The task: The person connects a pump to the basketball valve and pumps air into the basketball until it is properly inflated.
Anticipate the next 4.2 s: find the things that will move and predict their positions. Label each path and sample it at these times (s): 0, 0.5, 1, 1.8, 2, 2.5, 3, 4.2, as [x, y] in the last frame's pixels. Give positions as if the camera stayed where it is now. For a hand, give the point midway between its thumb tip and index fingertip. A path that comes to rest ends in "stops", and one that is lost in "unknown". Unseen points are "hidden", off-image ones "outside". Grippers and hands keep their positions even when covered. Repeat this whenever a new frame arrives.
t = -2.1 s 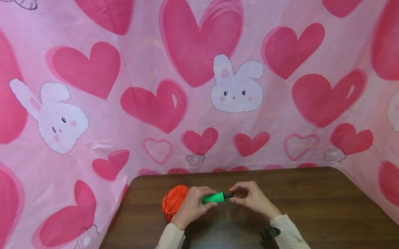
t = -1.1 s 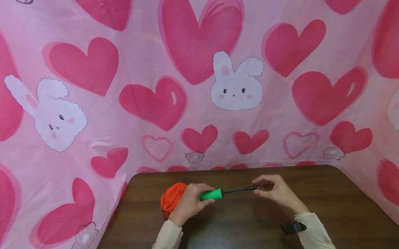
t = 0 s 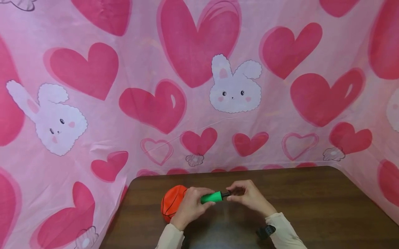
right hand: [227, 197] [228, 197] [235, 199] [255, 199] [253, 199] [231, 199] [226, 200] [245, 198]

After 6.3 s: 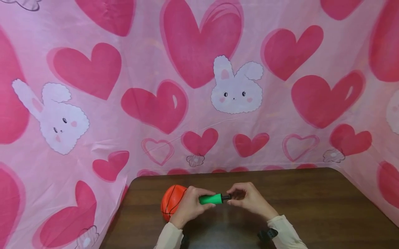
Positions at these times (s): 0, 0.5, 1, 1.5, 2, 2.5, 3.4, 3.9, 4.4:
right hand: [227, 201] [239, 199] [254, 196] [246, 197] [224, 199] [225, 199] [250, 196] [251, 195] [227, 197]

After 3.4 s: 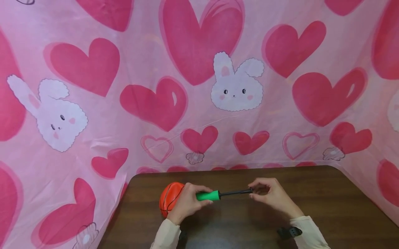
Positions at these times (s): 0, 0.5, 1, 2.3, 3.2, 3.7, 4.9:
right hand: [250, 194] [250, 193] [227, 195] [238, 196] [249, 193] [227, 196] [235, 195]

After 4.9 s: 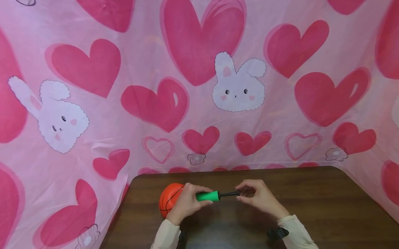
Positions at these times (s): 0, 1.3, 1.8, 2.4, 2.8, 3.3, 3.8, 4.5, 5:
right hand: [237, 197] [230, 195] [220, 196] [223, 197] [239, 194] [248, 191] [236, 193] [220, 195] [222, 195]

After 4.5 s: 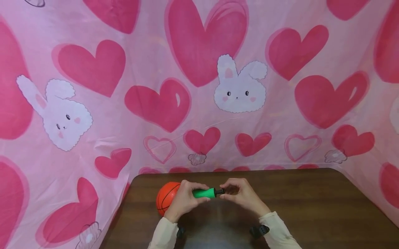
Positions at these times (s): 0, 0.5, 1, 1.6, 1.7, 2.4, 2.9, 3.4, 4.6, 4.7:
right hand: [220, 195] [222, 195] [245, 192] [246, 192] [243, 192] [219, 193] [219, 194] [235, 191] [225, 192] [221, 192]

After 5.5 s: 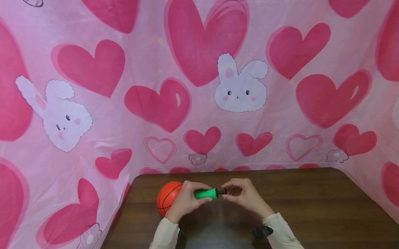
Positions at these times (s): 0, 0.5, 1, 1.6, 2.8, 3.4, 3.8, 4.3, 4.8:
green and black hand pump: [208, 194] [207, 192] [206, 193] [206, 192] [206, 192] [205, 191] [203, 191] stops
left hand: [213, 196] [212, 195] [211, 195] [210, 194] [210, 194] [209, 193] [208, 192] stops
right hand: [222, 195] [239, 191] [248, 191] [230, 190] [230, 192] [245, 188] [242, 186] [222, 188] [214, 188]

